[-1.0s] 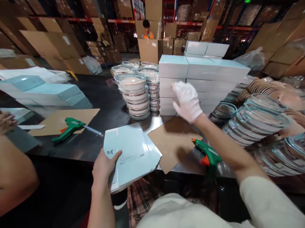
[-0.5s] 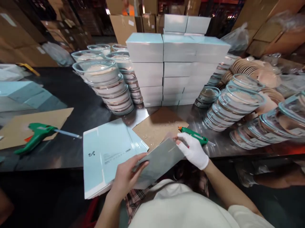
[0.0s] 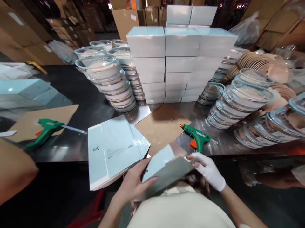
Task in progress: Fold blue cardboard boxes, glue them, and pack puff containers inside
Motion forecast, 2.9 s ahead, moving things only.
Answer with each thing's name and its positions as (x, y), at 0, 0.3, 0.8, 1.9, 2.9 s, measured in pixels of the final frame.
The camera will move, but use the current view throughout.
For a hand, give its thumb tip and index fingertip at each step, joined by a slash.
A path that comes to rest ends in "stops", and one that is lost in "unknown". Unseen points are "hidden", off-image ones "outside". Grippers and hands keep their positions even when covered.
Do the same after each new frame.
light blue folding cardboard box: (167, 171) (173, 156) (174, 159) (170, 159) (170, 159)
green hot glue gun: (196, 136) (196, 136) (196, 136) (213, 138) (194, 137)
left hand: (157, 177)/(155, 157) (162, 166)/(158, 148) (169, 171)/(160, 155) (164, 151)/(160, 146) (163, 155)/(158, 149)
right hand: (192, 163)/(186, 158) (183, 158)/(193, 139) (191, 146)/(191, 138) (196, 147)/(192, 147) (193, 137)/(195, 146)

